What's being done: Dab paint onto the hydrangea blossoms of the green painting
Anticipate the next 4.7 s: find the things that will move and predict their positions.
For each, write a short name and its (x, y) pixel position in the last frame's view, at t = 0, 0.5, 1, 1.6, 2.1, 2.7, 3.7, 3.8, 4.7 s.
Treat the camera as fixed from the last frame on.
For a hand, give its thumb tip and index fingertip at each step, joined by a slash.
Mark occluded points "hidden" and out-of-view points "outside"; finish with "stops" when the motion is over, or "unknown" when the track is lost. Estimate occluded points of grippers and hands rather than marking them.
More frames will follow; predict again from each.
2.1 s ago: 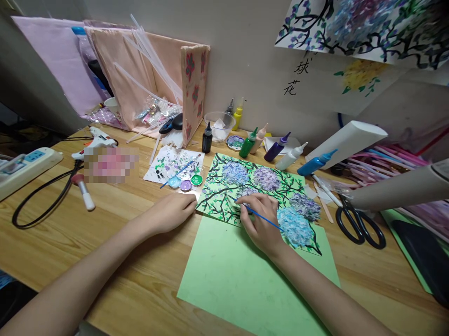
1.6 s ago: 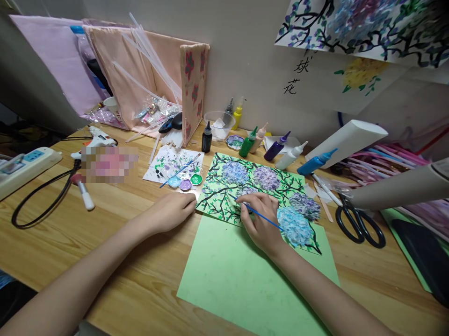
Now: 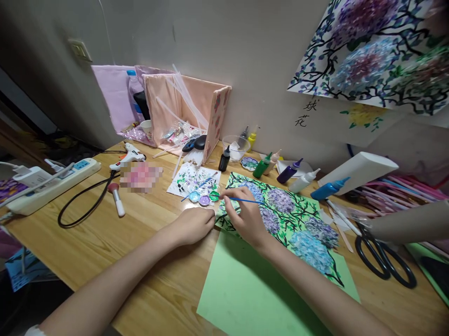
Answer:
thin blue paintbrush: (239, 200) (294, 242) (289, 238) (288, 235) (288, 236) (288, 236) (239, 210) (255, 217) (278, 238)
right hand: (227, 199)/(220, 198) (270, 231)/(263, 228) (268, 226)/(262, 226) (267, 226)/(262, 226) (267, 226)/(262, 226) (267, 228)/(261, 227) (225, 208)/(220, 206) (237, 212)/(230, 209) (255, 229)/(249, 227)

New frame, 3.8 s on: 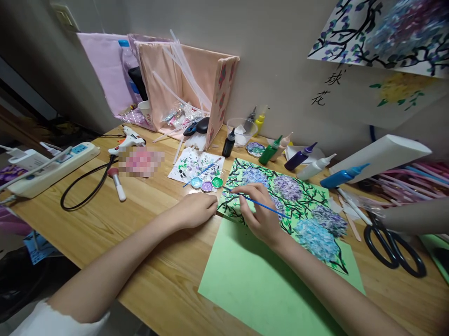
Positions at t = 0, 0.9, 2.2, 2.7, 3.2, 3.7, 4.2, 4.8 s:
thin blue paintbrush: (260, 204) (284, 226) (274, 222) (240, 201) (297, 236) (292, 230) stops
right hand: (241, 199)/(233, 196) (260, 216)/(253, 214) (251, 210)/(245, 207) (225, 196)/(217, 194) (271, 225)/(264, 221) (267, 221)/(262, 217) stops

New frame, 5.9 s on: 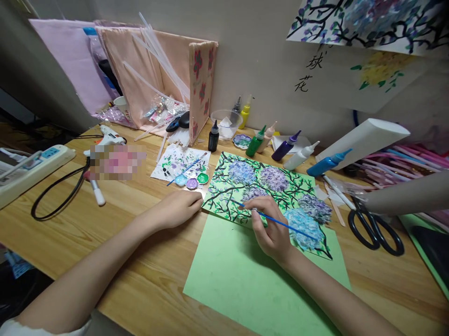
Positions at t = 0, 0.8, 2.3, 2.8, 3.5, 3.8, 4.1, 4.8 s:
thin blue paintbrush: (278, 222) (221, 185) (263, 217) (264, 217) (219, 187) (246, 202) (257, 214) (257, 214)
right hand: (253, 212)/(245, 210) (210, 185)/(205, 187) (240, 211)/(232, 212) (242, 211)/(232, 210) (203, 188)/(198, 189) (226, 198)/(218, 197) (237, 209)/(230, 210) (235, 209)/(228, 209)

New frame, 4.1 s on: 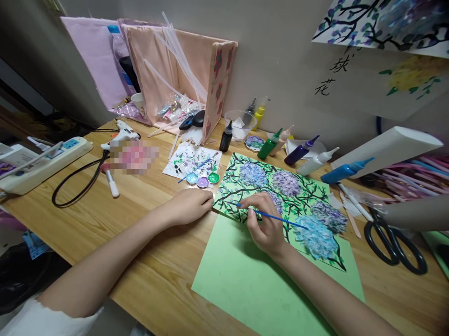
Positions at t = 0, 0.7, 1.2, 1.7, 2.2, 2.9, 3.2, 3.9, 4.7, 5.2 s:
thin blue paintbrush: (272, 217) (272, 217) (270, 219) (269, 217) (270, 221) (261, 221) (261, 220) (233, 193) (278, 235) (271, 228)
left hand: (214, 200)/(205, 209) (215, 200)/(205, 209) (215, 200)/(206, 209) (216, 200)/(207, 209) (215, 200)/(207, 210) (213, 205)/(207, 213) (212, 205)/(207, 213) (209, 205)/(208, 215) (217, 206)/(207, 216) (218, 208)/(210, 213)
right hand: (251, 210)/(243, 211) (248, 210)/(241, 210) (246, 212)/(240, 211) (246, 211)/(240, 210) (246, 213)/(239, 211) (240, 216)/(233, 214) (240, 214)/(233, 212) (219, 192)/(213, 191) (253, 223)/(247, 225) (247, 220)/(242, 221)

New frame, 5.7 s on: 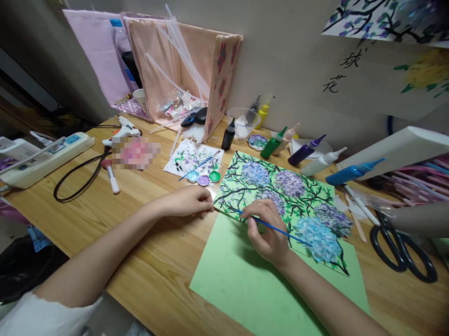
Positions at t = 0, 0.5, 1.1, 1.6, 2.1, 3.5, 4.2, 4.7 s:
thin blue paintbrush: (274, 229) (275, 231) (273, 236) (267, 233) (268, 217) (278, 224) stops
left hand: (217, 207)/(208, 213) (217, 207)/(209, 213) (218, 207)/(209, 212) (217, 208)/(208, 213) (214, 207)/(208, 213) (218, 196)/(212, 202) stops
right hand: (250, 220)/(244, 220) (248, 221)/(243, 221) (247, 223)/(240, 224) (245, 223)/(238, 224) (244, 206)/(236, 205) (256, 214)/(248, 211) stops

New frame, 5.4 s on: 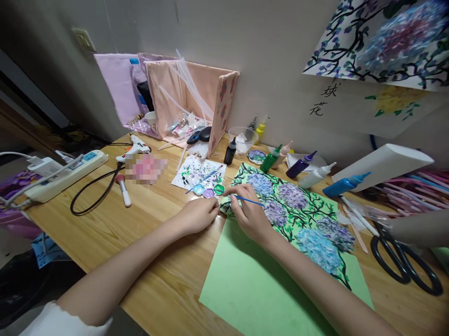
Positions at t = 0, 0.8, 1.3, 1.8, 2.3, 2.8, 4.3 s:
thin blue paintbrush: (243, 199) (284, 228) (281, 230) (282, 232) (280, 232) (284, 232) (245, 207)
right hand: (232, 197)/(224, 198) (261, 222)/(256, 224) (257, 224)/(253, 224) (257, 223)/(252, 224) (256, 225)/(251, 225) (260, 224)/(255, 225) (232, 203)/(224, 204)

